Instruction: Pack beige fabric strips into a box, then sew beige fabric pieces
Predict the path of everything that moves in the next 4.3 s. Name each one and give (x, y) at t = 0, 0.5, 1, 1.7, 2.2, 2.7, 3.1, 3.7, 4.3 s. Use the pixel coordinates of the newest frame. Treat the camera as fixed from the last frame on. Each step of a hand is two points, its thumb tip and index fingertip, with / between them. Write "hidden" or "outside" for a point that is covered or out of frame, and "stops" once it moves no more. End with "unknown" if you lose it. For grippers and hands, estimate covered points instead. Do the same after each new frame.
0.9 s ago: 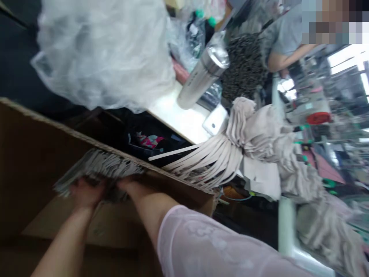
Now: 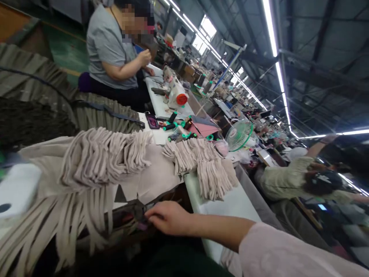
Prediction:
small bundle of beige fabric strips: (134, 151) (134, 151) (134, 151) (136, 150) (133, 154) (136, 153) (138, 154) (130, 153) (165, 190)
right hand: (148, 222)/(143, 220) (244, 172)/(243, 170) (241, 165)/(241, 163) (133, 156)/(137, 151) (137, 153)/(136, 151) (132, 153)/(132, 149) (143, 157)/(140, 154) (130, 162)/(129, 153) (157, 212)/(154, 197)

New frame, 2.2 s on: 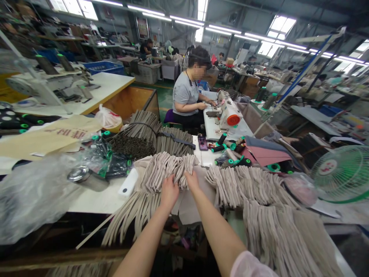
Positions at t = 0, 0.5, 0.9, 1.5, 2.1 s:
small bundle of beige fabric strips: (184, 170) (186, 170) (188, 172) (182, 169) (200, 219)
left hand: (174, 183)/(174, 175) (174, 182)/(176, 176) (174, 182)/(176, 177) (172, 183)/(174, 179) (174, 222)/(174, 211)
right hand: (185, 172)/(186, 169) (182, 171)/(183, 167) (189, 176)/(188, 172) (180, 178)/(180, 170) (182, 242)/(187, 222)

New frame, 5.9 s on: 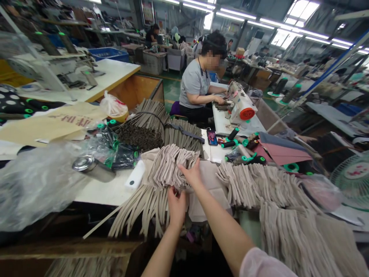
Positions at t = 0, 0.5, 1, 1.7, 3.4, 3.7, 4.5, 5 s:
large bundle of beige fabric strips: (174, 167) (173, 167) (175, 165) (172, 163) (163, 166) (162, 168) (163, 169) (165, 168)
left hand: (182, 191)/(177, 185) (180, 190)/(174, 181) (183, 172)/(173, 167) (183, 177)/(180, 168) (171, 180)/(166, 171) (164, 178)/(164, 172) (157, 171)/(152, 168) (154, 173)/(155, 164)
right hand: (179, 166)/(197, 157) (185, 168)/(194, 158) (189, 168)/(193, 162) (177, 168)/(193, 158) (173, 166)/(192, 160) (169, 169)/(191, 159) (173, 168)/(195, 160) (173, 168)/(194, 158)

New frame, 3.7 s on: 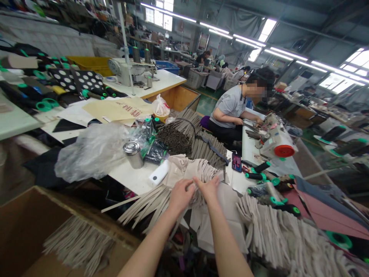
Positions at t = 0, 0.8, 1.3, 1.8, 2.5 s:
large bundle of beige fabric strips: (194, 174) (195, 176) (198, 176) (206, 180) (196, 172)
left hand: (189, 184)/(189, 178) (182, 174)/(178, 170) (181, 175)/(183, 166) (196, 180)/(190, 172) (183, 181)/(177, 159)
right hand: (194, 177)/(216, 175) (198, 178)/(219, 177) (198, 178)/(218, 176) (207, 180)/(214, 178) (199, 188)/(210, 176)

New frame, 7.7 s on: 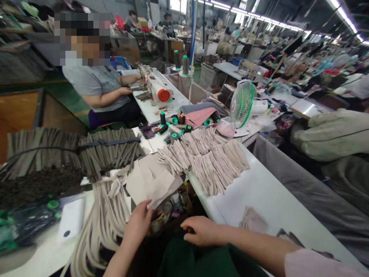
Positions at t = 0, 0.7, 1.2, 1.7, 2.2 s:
long stack of beige fabric strips: (219, 165) (210, 166) stops
right hand: (187, 241)/(180, 230) (248, 149)/(250, 147) unknown

